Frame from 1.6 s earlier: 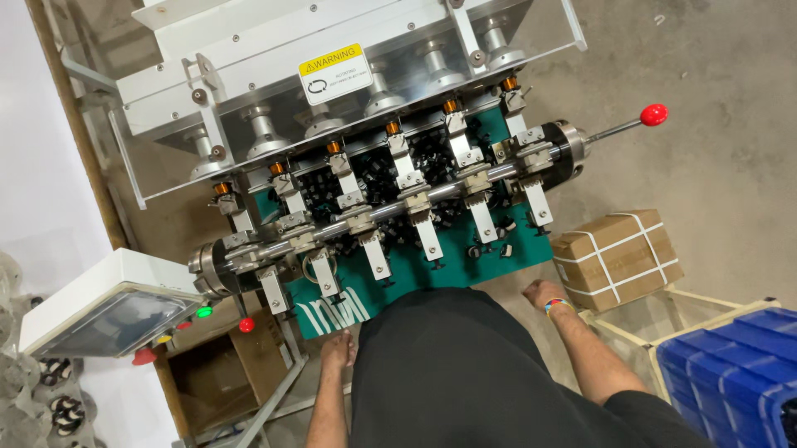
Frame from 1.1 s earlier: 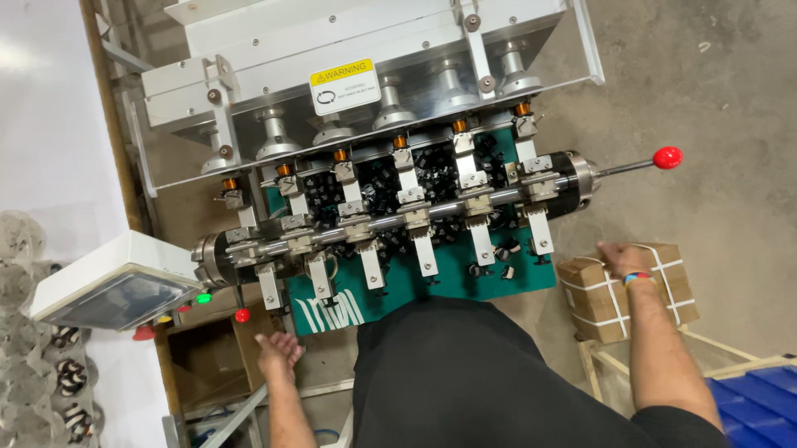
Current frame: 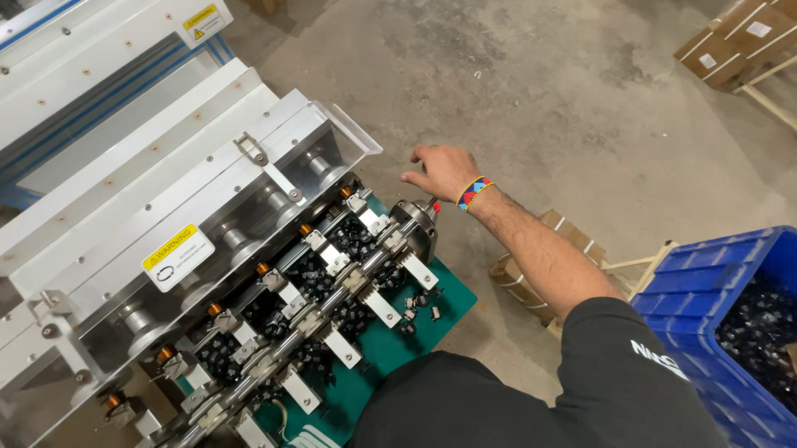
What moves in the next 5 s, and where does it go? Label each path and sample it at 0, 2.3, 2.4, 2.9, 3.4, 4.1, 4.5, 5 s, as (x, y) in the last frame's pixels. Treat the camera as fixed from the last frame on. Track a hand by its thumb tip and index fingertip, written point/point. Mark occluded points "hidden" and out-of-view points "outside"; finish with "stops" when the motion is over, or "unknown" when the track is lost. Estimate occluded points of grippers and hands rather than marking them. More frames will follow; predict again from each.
rotating metal shaft with six coil clamps: (309, 324) (325, 314) (323, 318) (289, 341) (277, 351) stops
long lever with red ball knob: (431, 174) hidden hidden (436, 193) stops
left hand: (175, 422)/(208, 423) outside outside outside outside outside outside outside
right hand: (405, 179)/(417, 162) (454, 188)/(449, 205) (469, 189)/(460, 205) (437, 162)/(405, 179) (453, 206)/(442, 215) (377, 377)/(375, 372) (356, 438)/(353, 430) outside

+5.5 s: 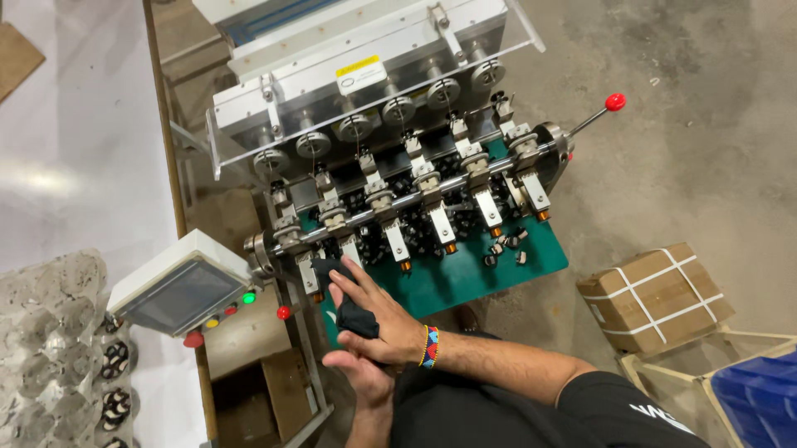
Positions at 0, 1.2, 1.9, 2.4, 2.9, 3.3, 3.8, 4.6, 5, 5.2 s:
black cloth: (349, 306) (363, 334) (380, 341) (379, 360) (396, 389) (380, 428) (376, 427) (375, 427) (377, 422) (379, 420)
bunch of small taped coils: (506, 246) (506, 246) (506, 246) (506, 246) (506, 250) (507, 243) (505, 248) (506, 246) (497, 252) (490, 250)
left hand: (323, 359)/(339, 290) (345, 338)/(345, 331) (387, 323)/(381, 320) (370, 343)/(366, 345) (408, 380)/(395, 389) (393, 413)/(380, 445) (389, 412)/(376, 433) (391, 410)/(374, 436) (392, 403)/(377, 429) (396, 400)/(380, 428)
right hand: (344, 341)/(338, 276) (385, 340)/(357, 357) (375, 338)/(366, 344) (473, 313)/(452, 295) (510, 283)/(482, 271) (501, 274)/(491, 257) (504, 275)/(491, 255) (492, 274)/(491, 256) (483, 272)/(478, 257) (478, 265)/(478, 253)

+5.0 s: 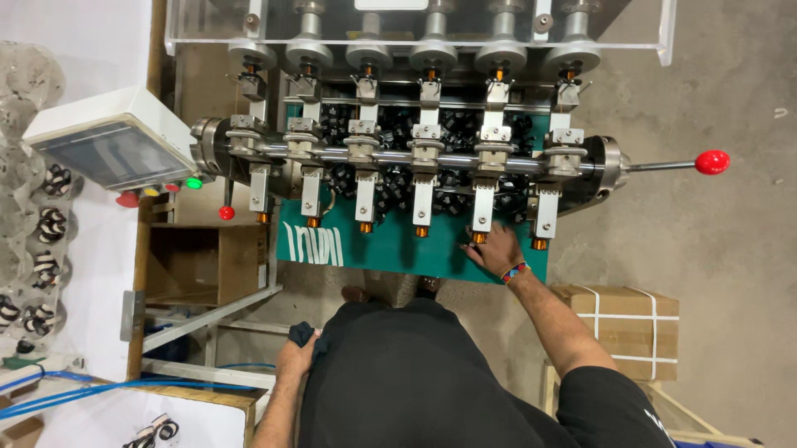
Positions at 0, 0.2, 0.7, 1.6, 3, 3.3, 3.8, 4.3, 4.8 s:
black cloth: (303, 335) (305, 335) (326, 336) hidden (359, 276) (423, 273) (449, 259) (405, 251) (506, 254)
bunch of small taped coils: (488, 238) (482, 233) (392, 275) (190, 436) stops
left hand: (323, 326)/(303, 339) (327, 326)/(305, 340) (326, 343)/(322, 314) (282, 377)/(270, 361) (327, 303)/(376, 270) (400, 291)/(419, 290) (346, 314)/(344, 305) (338, 309)/(336, 301) (370, 293)/(371, 285)
right hand: (464, 249)/(468, 231) (463, 240)/(470, 227) (379, 268)/(387, 268) (217, 446)/(195, 442) (348, 276)/(359, 253) (429, 261)/(435, 270) (413, 268)/(437, 234) (369, 262)/(378, 225) (490, 245)/(492, 231)

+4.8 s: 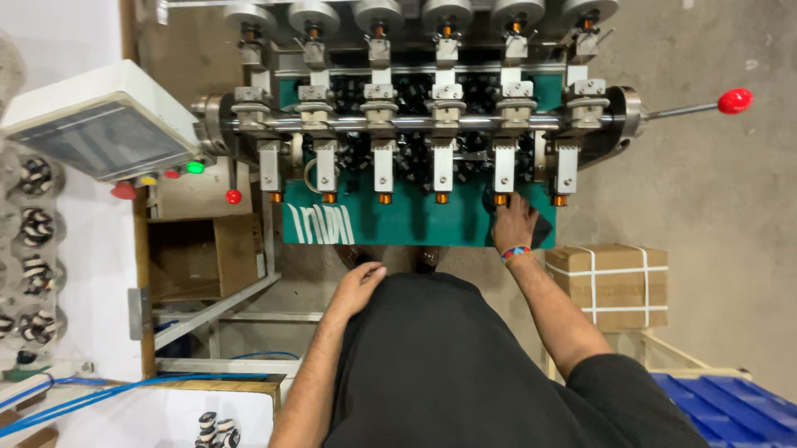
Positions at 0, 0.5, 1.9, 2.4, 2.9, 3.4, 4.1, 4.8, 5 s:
black cloth: (518, 218) (376, 242) (94, 340) (94, 331) stops
masking tape roll: (321, 175) (321, 175) (321, 175) (361, 212) (400, 248) (481, 285) (481, 268) (478, 275) (473, 269)
white tape strip: hidden hidden hidden hidden hidden (479, 256) (484, 237) stops
left hand: (384, 270)/(382, 262) (340, 219)/(326, 197) (81, 320)/(82, 336) (214, 259)/(206, 251) (394, 256)/(389, 239) (489, 235)/(482, 228) (496, 216)/(493, 210) (486, 215)/(481, 215) (491, 220)/(484, 211)
right hand: (501, 210)/(502, 196) (377, 230)/(361, 216) (356, 184)/(359, 180) (326, 184)/(314, 174) (399, 265)/(403, 258) (485, 265)/(470, 278) (478, 245)/(476, 262) (482, 256)/(465, 265) (469, 252)/(469, 265)

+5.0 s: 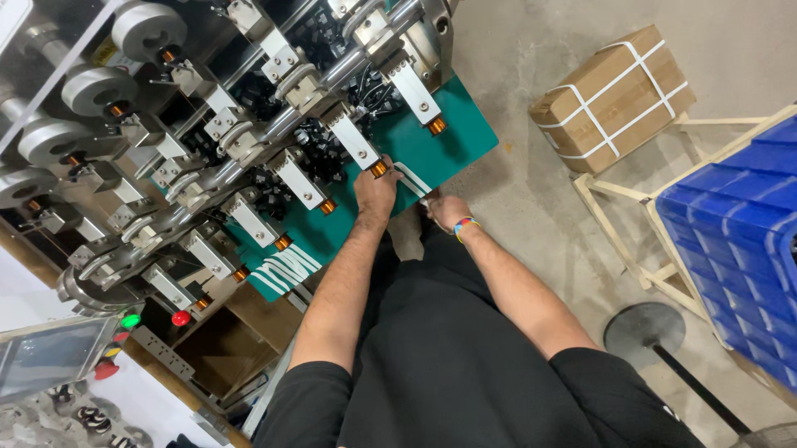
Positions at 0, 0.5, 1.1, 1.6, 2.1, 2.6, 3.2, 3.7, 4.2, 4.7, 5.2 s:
masking tape roll: (435, 209) (424, 227) (420, 233) (425, 223) (427, 237) (422, 229) (407, 237) (408, 221) (407, 231) (428, 242) (415, 225)
white tape strip: hidden (413, 217) (399, 186) stops
white tape strip: hidden hidden hidden hidden hidden (396, 210) (387, 194) stops
white tape strip: hidden hidden hidden hidden hidden hidden hidden hidden hidden (406, 231) (386, 207)
left hand: (408, 162)/(395, 158) (417, 205)/(403, 202) (416, 223)/(391, 202) (393, 170)/(379, 161) (393, 193)/(376, 194) (390, 188)/(377, 179) (406, 233)/(393, 222) (370, 175)/(363, 170) (392, 230)/(373, 220) (406, 209)/(410, 202) (379, 180)/(371, 177)
right hand: (418, 198)/(429, 208) (409, 222)/(407, 227) (395, 236)/(402, 229) (404, 201)/(404, 220) (406, 242)/(410, 239) (402, 220)/(400, 231) (382, 250)/(385, 238) (384, 201)/(385, 215) (385, 231)/(395, 234) (420, 239)/(421, 252) (392, 209)/(395, 227)

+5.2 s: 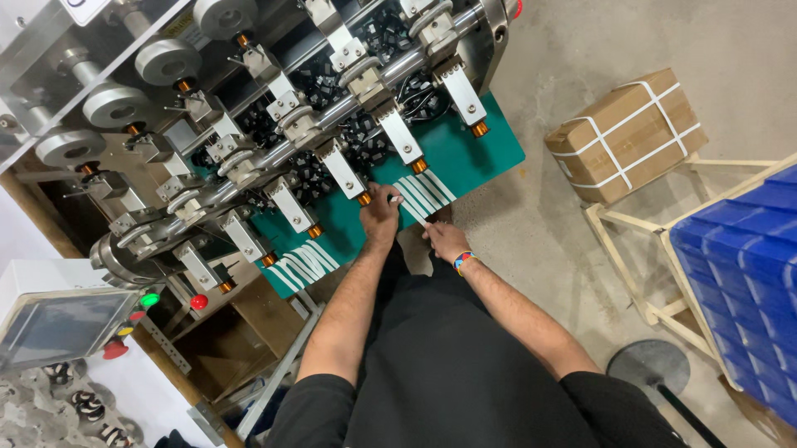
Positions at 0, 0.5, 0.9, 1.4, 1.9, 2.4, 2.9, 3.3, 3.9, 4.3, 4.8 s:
masking tape roll: (433, 234) (426, 229) (435, 243) (426, 245) (412, 255) (417, 244) (403, 257) (409, 246) (405, 251) (389, 274) (392, 252)
white tape strip: hidden hidden hidden (409, 227) (398, 209) stops
white tape strip: hidden hidden hidden hidden hidden hidden (394, 246) (386, 219) stops
left hand: (407, 185)/(400, 181) (411, 194)/(372, 172) (416, 217)/(384, 198) (401, 194)/(392, 198) (410, 239)/(389, 218) (391, 195)/(374, 183) (401, 238)/(386, 232) (387, 213)/(368, 191) (377, 201)/(369, 201) (399, 273)/(384, 260) (367, 207)/(353, 192)
right hand: (415, 214)/(416, 233) (409, 210)/(414, 232) (415, 248)/(420, 247) (417, 229)/(411, 247) (390, 255)/(397, 248) (402, 224)/(404, 241) (391, 247)/(390, 258) (392, 235)/(404, 246) (391, 231)/(392, 248) (365, 278)/(372, 267) (374, 243)/(381, 259)

